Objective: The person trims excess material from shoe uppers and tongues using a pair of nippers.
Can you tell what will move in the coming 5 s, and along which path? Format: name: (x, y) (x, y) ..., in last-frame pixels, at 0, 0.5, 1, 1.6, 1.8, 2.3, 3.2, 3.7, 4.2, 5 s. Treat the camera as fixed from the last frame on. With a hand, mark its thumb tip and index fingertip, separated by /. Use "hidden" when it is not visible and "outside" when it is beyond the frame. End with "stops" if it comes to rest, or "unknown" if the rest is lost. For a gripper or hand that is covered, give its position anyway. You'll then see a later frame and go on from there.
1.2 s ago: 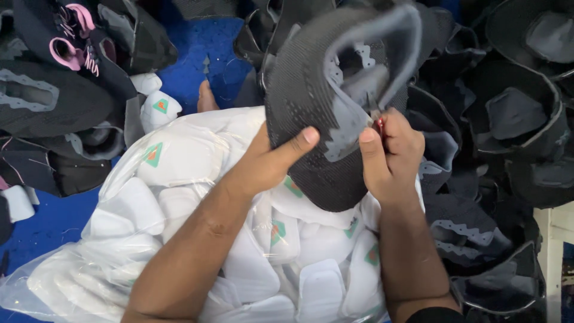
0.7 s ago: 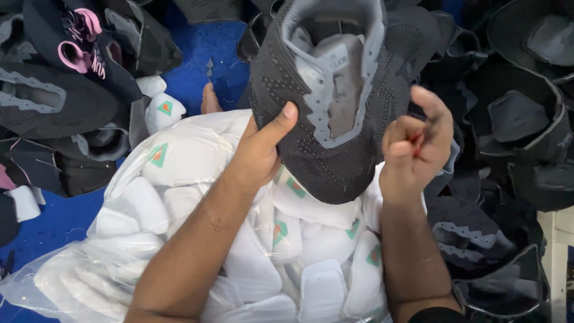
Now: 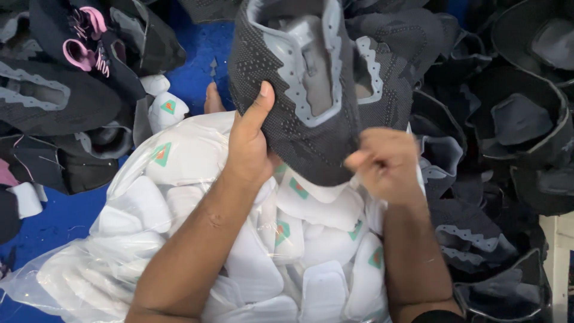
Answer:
black and grey shoe upper: (303, 83) (376, 77) (293, 64) (288, 73) (297, 71) (303, 78) (300, 76) (311, 82) (293, 78) (313, 83)
red-handled nippers: (443, 147) (456, 147) (369, 158) (359, 117) (369, 105) (357, 121) (377, 109) (362, 120) (354, 119) (361, 146)
left hand: (266, 89)/(284, 70) (294, 98)/(304, 82) (272, 78)/(298, 65) (269, 81)/(275, 63) (281, 85)/(284, 67) (286, 89)/(282, 66) (287, 90)/(279, 68) (291, 93)/(293, 74) (280, 91)/(276, 70) (291, 100)/(297, 78)
right hand: (349, 149)/(366, 156) (409, 137)/(432, 111) (343, 146)/(330, 139) (349, 119)/(358, 116) (349, 114)/(367, 106) (341, 125)/(361, 120) (353, 114)/(377, 108) (347, 124)/(364, 124) (339, 125)/(357, 120) (356, 151)/(368, 104)

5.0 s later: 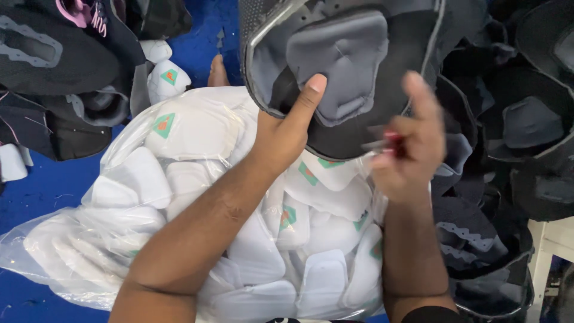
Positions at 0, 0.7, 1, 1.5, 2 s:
black and grey shoe upper: (341, 67) (341, 90) (346, 87) (349, 92) (354, 89)
red-handled nippers: (387, 142) (400, 118) (386, 111) (407, 107) (387, 111)
left hand: (316, 83)/(323, 61) (318, 81)/(329, 83) (317, 78)/(326, 80) (323, 77)/(335, 81) (335, 87)/(335, 103)
right hand: (384, 147)/(398, 98) (407, 134)/(393, 116) (373, 112)/(390, 118) (393, 114)/(397, 126) (364, 113)/(391, 117)

